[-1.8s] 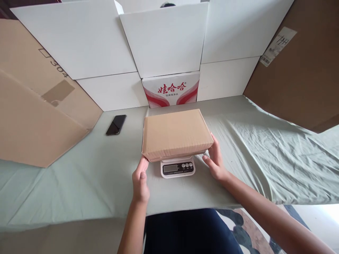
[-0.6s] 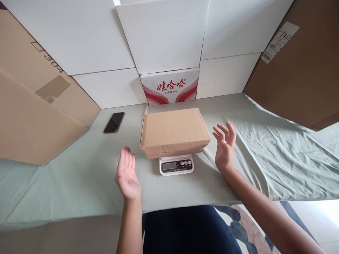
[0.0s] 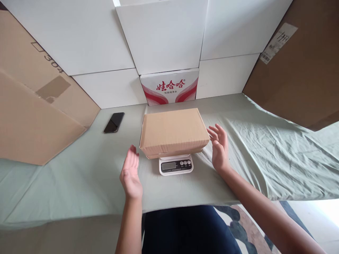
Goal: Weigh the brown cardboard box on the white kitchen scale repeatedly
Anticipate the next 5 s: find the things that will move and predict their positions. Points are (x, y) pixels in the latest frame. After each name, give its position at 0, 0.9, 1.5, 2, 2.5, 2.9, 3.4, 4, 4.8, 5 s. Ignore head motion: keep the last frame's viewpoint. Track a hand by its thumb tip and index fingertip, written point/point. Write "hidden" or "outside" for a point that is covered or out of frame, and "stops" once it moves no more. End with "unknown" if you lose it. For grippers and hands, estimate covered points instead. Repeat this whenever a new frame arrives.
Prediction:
small brown cardboard box: (174, 133) (174, 133) (174, 133) (174, 133) (174, 133) (174, 133) (174, 133) (174, 133) (176, 110) (173, 106)
left hand: (124, 168)/(130, 150) (129, 167)/(136, 149) (131, 167)/(137, 149) (132, 166)/(138, 149) (133, 166)/(138, 148) (133, 167)/(138, 149) (133, 167)/(138, 149) (134, 167)/(139, 149) (138, 143)/(144, 129) (144, 123)/(149, 118)
right hand: (213, 140)/(215, 126) (207, 144)/(205, 130) (206, 144)/(205, 129) (207, 144)/(204, 129) (206, 144)/(204, 129) (207, 143)/(204, 129) (207, 144)/(204, 129) (207, 144)/(204, 129) (203, 126)/(211, 103) (192, 116)/(200, 98)

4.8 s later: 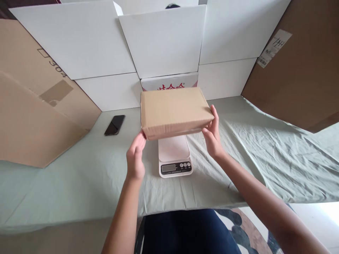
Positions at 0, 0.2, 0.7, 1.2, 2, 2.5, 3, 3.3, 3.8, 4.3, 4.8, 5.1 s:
small brown cardboard box: (176, 113) (172, 109) (172, 117) (172, 117) (170, 115) (175, 132) (175, 134) stops
left hand: (139, 145)/(144, 131) (144, 125)/(149, 121) (148, 128)/(152, 125) (139, 127)/(143, 124) (145, 129)/(147, 123) (139, 167)/(143, 152) (137, 165)/(142, 152) (137, 165)/(142, 152) (132, 165)/(136, 149) stops
right hand: (202, 128)/(209, 106) (192, 119)/(199, 101) (188, 123)/(192, 111) (194, 121)/(200, 109) (192, 126)/(196, 108) (204, 153)/(207, 132) (204, 153)/(205, 135) (203, 152)/(205, 134) (210, 146)/(216, 127) (210, 144)/(213, 127) (210, 143)/(210, 127) (210, 143)/(208, 128)

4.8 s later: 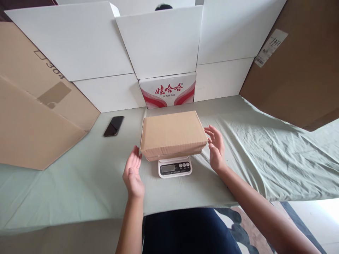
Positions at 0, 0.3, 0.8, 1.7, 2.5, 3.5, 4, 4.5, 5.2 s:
small brown cardboard box: (173, 135) (173, 135) (173, 135) (173, 135) (171, 117) (171, 116) (172, 132) (172, 135) (171, 135)
left hand: (130, 166)/(134, 150) (130, 167)/(134, 150) (131, 166)/(136, 150) (137, 166)/(141, 151) (148, 128)/(151, 125) (148, 129)/(152, 125) (139, 165)/(145, 149) (138, 167)/(143, 151) (105, 170)/(113, 152)
right hand: (209, 143)/(209, 127) (208, 143)/(206, 128) (207, 143)/(203, 130) (206, 145)/(203, 129) (190, 122)/(192, 110) (189, 125)/(193, 109) (198, 153)/(203, 130) (197, 152)/(202, 130) (218, 134)/(223, 120)

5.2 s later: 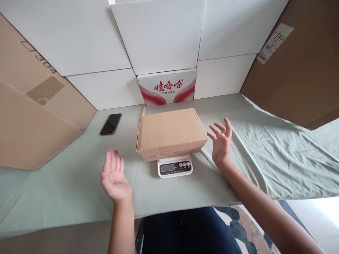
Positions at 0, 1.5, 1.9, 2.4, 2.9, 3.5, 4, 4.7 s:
small brown cardboard box: (171, 134) (171, 134) (171, 134) (171, 134) (172, 134) (174, 106) (170, 114) (170, 114)
left hand: (102, 171)/(110, 152) (126, 166)/(136, 149) (126, 166)/(136, 148) (126, 166)/(138, 149) (131, 167)/(140, 151) (145, 122)/(151, 116) (137, 124)/(142, 121) (138, 124)/(144, 121)
right hand: (219, 133)/(225, 118) (209, 142)/(213, 123) (208, 142)/(210, 124) (208, 142)/(209, 123) (205, 146)/(205, 127) (193, 120)/(199, 102) (196, 118)/(201, 107) (192, 120)/(191, 111)

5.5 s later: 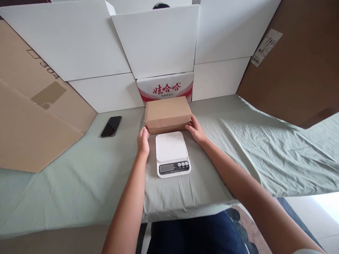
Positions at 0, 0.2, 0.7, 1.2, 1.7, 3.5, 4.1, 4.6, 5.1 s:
small brown cardboard box: (168, 115) (168, 115) (163, 112) (171, 135) (170, 135) (167, 116) (167, 116) (167, 116) (166, 122)
left hand: (145, 126)/(150, 124) (145, 126)/(149, 125) (139, 132)/(143, 127) (139, 167)/(143, 155) (142, 164)/(143, 153) unknown
right hand: (185, 126)/(185, 112) (185, 126)/(186, 112) (186, 131)/(189, 111) (198, 154)/(199, 133) (196, 152)/(198, 133) (186, 121)/(192, 108) (188, 121)/(191, 110) (183, 125)/(187, 109) (188, 137)/(196, 114)

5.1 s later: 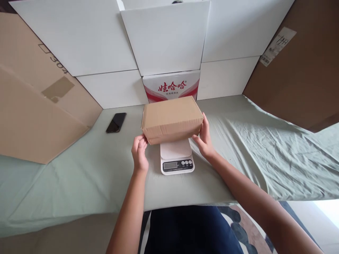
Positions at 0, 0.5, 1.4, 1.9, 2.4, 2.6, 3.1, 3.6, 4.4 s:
small brown cardboard box: (172, 120) (176, 131) (175, 131) (175, 131) (175, 131) (175, 131) (175, 131) (174, 130) (174, 116)
left hand: (140, 140)/(145, 135) (139, 156)/(144, 151) (136, 156)/(143, 145) (136, 156)/(143, 145) (136, 155)/(143, 145) (136, 155)/(143, 144) (135, 155)/(143, 144) (137, 155)/(145, 144) (140, 124)/(145, 121)
right hand: (193, 136)/(202, 113) (200, 149)/(206, 128) (202, 146)/(207, 126) (203, 144)/(207, 125) (203, 143)/(206, 124) (203, 143)/(206, 124) (204, 142)/(205, 124) (203, 144)/(205, 123) (197, 121)/(202, 107)

